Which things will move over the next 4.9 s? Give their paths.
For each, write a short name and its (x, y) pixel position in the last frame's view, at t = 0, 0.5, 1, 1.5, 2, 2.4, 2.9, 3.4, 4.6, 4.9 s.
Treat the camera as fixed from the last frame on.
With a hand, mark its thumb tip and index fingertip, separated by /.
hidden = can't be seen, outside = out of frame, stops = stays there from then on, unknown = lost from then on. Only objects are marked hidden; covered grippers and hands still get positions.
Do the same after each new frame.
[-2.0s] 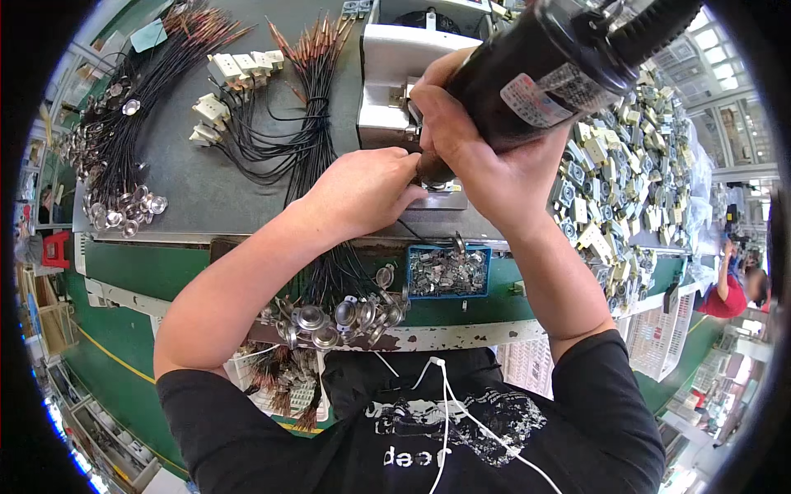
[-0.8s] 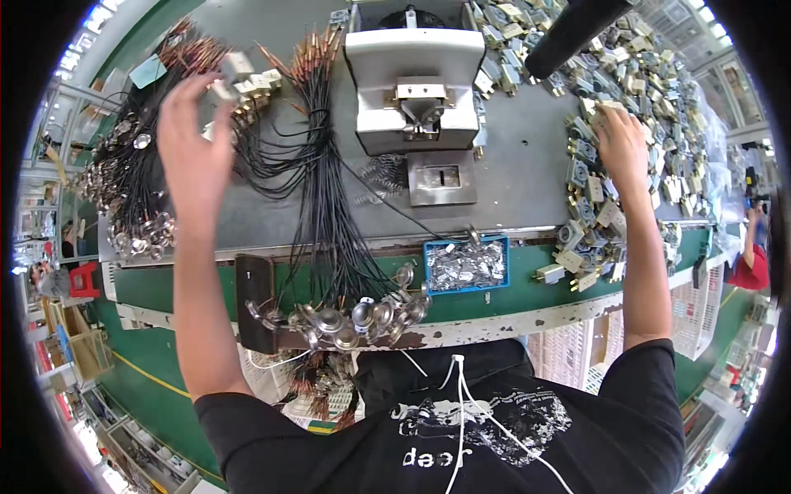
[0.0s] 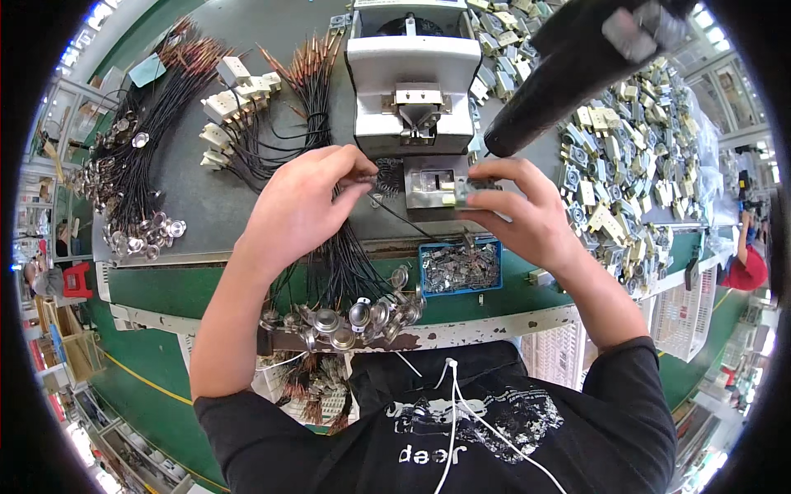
cream and metal thermostat body: (470, 193) (439, 182) (428, 180) (428, 180) (428, 180) (434, 175) (443, 179) stops
metal disc with black capillary lead: (468, 238) (468, 238) (460, 230) (453, 222) (445, 214) (458, 217) (473, 221) hidden (477, 202) (469, 200)
left hand: (366, 189)/(359, 173) (372, 180)/(367, 167) (375, 175)/(371, 159) (346, 150)/(346, 131) (402, 178)/(405, 159) (413, 168)/(411, 157) (427, 181)/(423, 172) (414, 180)/(412, 169) (428, 217)/(436, 201) (385, 211)/(410, 195)
right hand: (471, 216)/(475, 201) (457, 196)/(453, 169) (406, 189)/(396, 154) (399, 189)/(401, 166) (454, 236)/(441, 215) (473, 209)/(453, 186) (472, 226)/(457, 201) (449, 197)/(442, 178) (475, 218)/(469, 185) (469, 198)/(442, 188)

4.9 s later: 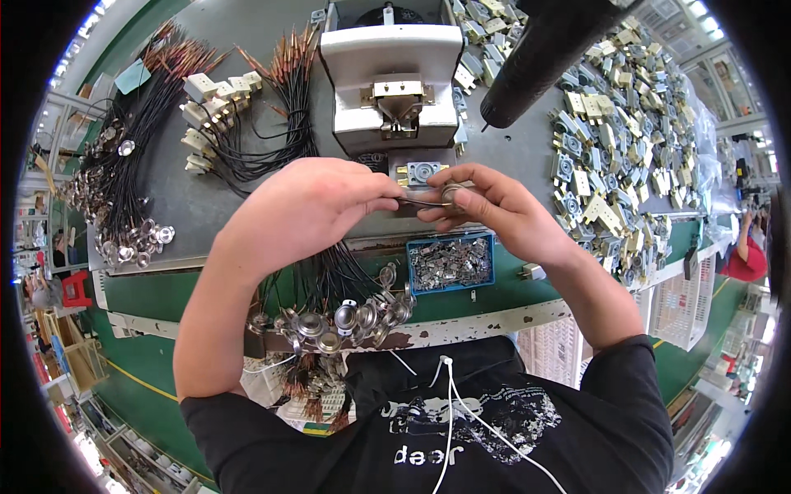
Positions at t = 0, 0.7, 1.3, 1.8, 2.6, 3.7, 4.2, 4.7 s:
black electric screwdriver: (552, 43) (552, 43) (552, 43) (552, 43) (552, 43) outside (487, 3) (507, 9)
metal disc with black capillary lead: (455, 195) (449, 193) (445, 210) (436, 209) (426, 175) stops
left hand: (368, 210)/(393, 192) (371, 199)/(377, 188) (376, 218)/(393, 206) (413, 219)/(391, 201) (411, 186)/(418, 160) (415, 188)/(418, 164) (416, 188)/(424, 164) (419, 186)/(425, 163)
right hand: (455, 192)/(428, 183) (460, 184)/(429, 169) (445, 210)/(438, 207) (445, 203)/(427, 175) outside outside outside outside

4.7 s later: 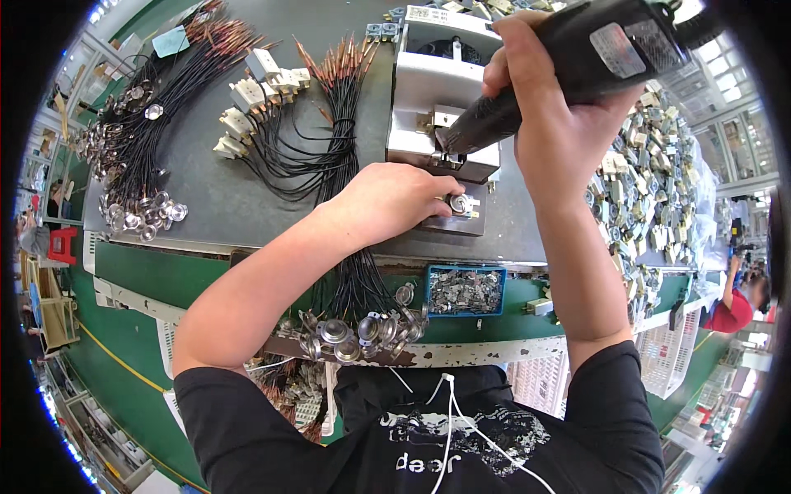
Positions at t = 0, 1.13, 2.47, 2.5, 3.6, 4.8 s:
black electric screwdriver: (569, 72) (594, 133) (620, 172) (622, 165) (579, 88) (587, 98)
left hand: (449, 213)/(456, 192) (447, 213)/(452, 192) (450, 257)/(458, 246) (449, 276)/(456, 269) (467, 305)/(469, 290) (435, 215)/(432, 207)
right hand: (513, 48)/(551, 32) (541, 107)/(626, 54) (589, 127)/(584, 114) (603, 125)/(594, 110) (511, 48)/(540, 30) (499, 78)/(561, 21)

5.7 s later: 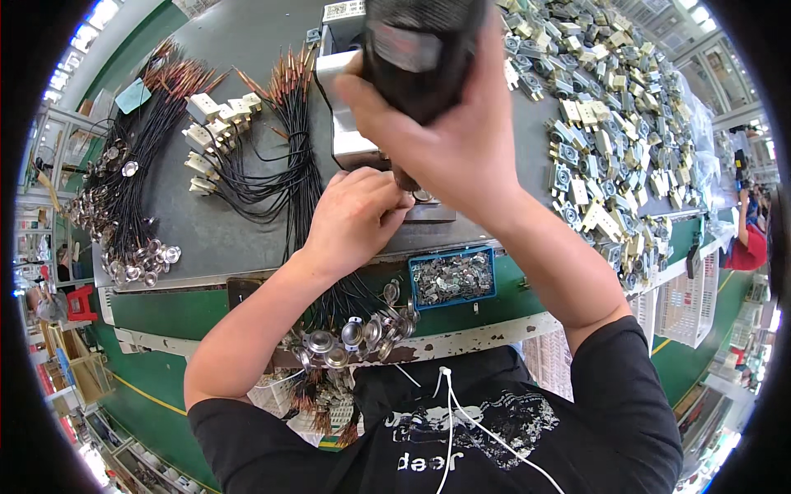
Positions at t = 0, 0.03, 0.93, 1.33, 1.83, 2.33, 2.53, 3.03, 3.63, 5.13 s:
black electric screwdriver: (418, 64) (405, 52) (435, 85) (560, 57) (530, 46) stops
cream and metal thermostat body: (424, 196) (425, 193) (425, 204) (425, 209) (196, 140) (193, 174) stops
cream and metal thermostat body: hidden hidden hidden hidden (573, 125) (547, 158) (508, 185) (436, 189) hidden (426, 192)
left hand: (402, 210)/(397, 202) (403, 210)/(397, 201) (409, 202)/(401, 182) (415, 225)/(426, 197) (202, 146)/(185, 121) (357, 222)/(356, 207) (357, 215)/(359, 198) (345, 210)/(351, 190) (362, 211)/(356, 187) (319, 217)/(317, 201)
right hand: (357, 64)/outside (348, 70)/(396, 11) (359, 132)/(360, 105) (499, 46)/(558, 6) (552, 129)/(562, 109) (538, 170)/(537, 126) (501, 206)/(505, 149) (444, 209)/(434, 183) (388, 212)/(363, 197) (448, 273)/(450, 188)

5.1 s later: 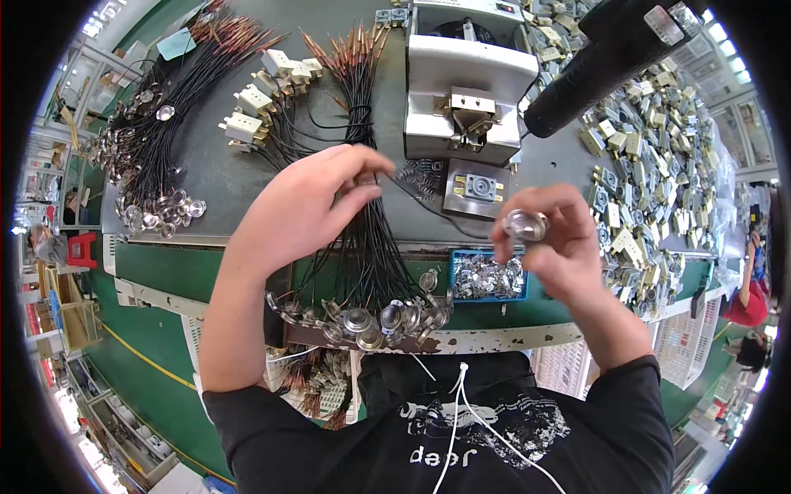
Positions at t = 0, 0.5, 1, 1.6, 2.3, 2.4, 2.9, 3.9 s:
metal disc with black capillary lead: (524, 226) (507, 258) (513, 259) (511, 230) (518, 206) (520, 202) (536, 186) (488, 237)
left hand: (377, 193)/(377, 177) (469, 191)/(474, 179) (471, 195)/(470, 183) (448, 233)/(465, 219) (457, 214)/(461, 202) (457, 206)/(460, 194) (459, 222)/(471, 207) (461, 246)/(444, 226)
right hand: (508, 268)/(523, 187) (492, 269)/(495, 253) (504, 270)/(500, 248) (511, 228)/(485, 214) (518, 215)/(506, 185) (521, 212)/(507, 180) (529, 200)/(528, 160) (489, 240)/(469, 216)

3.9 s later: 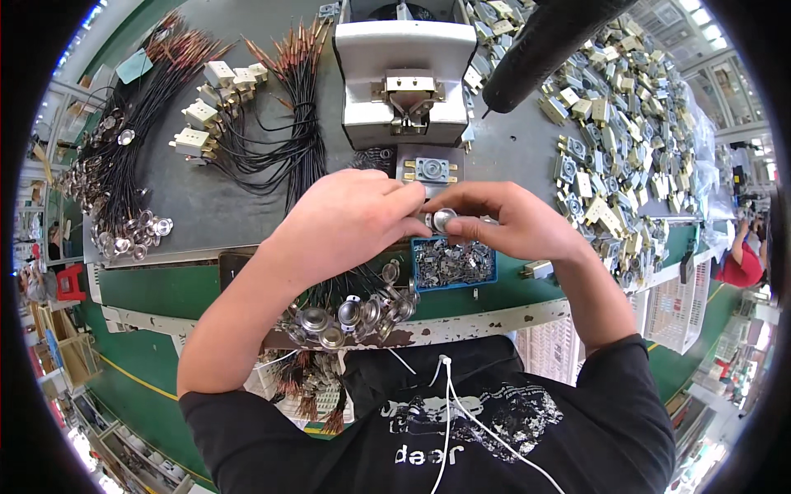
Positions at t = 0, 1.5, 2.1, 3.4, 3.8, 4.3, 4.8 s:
black electric screwdriver: (550, 37) (550, 37) (576, 28) (562, 32) (569, 68) (562, 80) (551, 78)
metal disc with black capillary lead: (445, 221) (441, 162) (429, 163) stops
left hand: (417, 233)/(396, 214) (415, 184)/(424, 154) (421, 183)/(422, 157) stops
right hand: (447, 223)/(425, 201) (622, 76)/(654, 33) outside (440, 21)/outside (487, 45)/(488, 35) (469, 65)/(480, 54) (456, 78)/(466, 54)

